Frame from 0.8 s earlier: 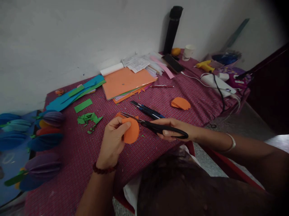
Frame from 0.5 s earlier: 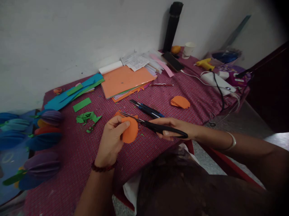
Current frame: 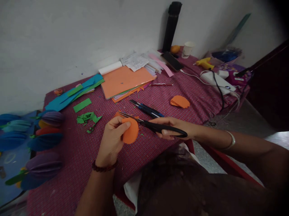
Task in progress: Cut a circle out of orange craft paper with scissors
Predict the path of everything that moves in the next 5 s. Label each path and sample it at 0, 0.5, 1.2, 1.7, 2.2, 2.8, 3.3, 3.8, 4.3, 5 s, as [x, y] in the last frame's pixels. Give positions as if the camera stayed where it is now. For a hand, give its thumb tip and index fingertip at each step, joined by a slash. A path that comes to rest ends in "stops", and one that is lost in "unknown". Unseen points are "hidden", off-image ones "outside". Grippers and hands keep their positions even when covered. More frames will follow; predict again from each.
black-handled scissors: [153, 125] [155, 126] [164, 121] [163, 126] [160, 126] [162, 124] [160, 122] [159, 121] [157, 120] [159, 124]
orange paper circle: [130, 131] [130, 132] [134, 130] [134, 133] [134, 135] [133, 136] [133, 136] [133, 136] [128, 132] [130, 130]
thin orange paper offcut: [137, 118] [137, 120] [144, 122] [143, 124] [143, 124] [144, 124] [144, 123] [144, 124] [142, 126] [142, 129]
left hand: [132, 123]/[127, 126] [133, 125]/[128, 125] [135, 126]/[132, 126] [136, 129]/[134, 126] [136, 128]/[133, 127] [138, 130]/[134, 128] [138, 130]/[134, 128] [138, 130]/[133, 129] [129, 125]/[125, 127] [131, 126]/[123, 127]
right hand: [162, 134]/[145, 124] [163, 135]/[147, 125] [175, 133]/[155, 118] [174, 136]/[154, 122] [171, 133]/[153, 124] [172, 130]/[156, 123] unknown

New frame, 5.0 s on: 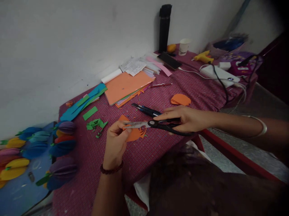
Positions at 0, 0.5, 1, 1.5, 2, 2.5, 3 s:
black-handled scissors: [158, 124] [158, 124] [158, 125] [160, 117] [158, 113] [136, 92] [140, 94]
orange paper circle: [132, 132] [133, 132] [133, 132] [132, 132] [130, 131] [126, 120] [131, 117]
left hand: [133, 128]/[126, 130] [133, 129]/[128, 130] [135, 127]/[130, 129] [132, 128]/[127, 132] [129, 125]/[125, 127] [124, 120]/[120, 125] [126, 119]/[126, 121]
right hand: [169, 130]/[152, 120] [168, 129]/[152, 121] [169, 128]/[153, 120] [168, 126]/[153, 115] [165, 120]/[153, 111] [145, 95]/[139, 91] [132, 108]/[136, 116]

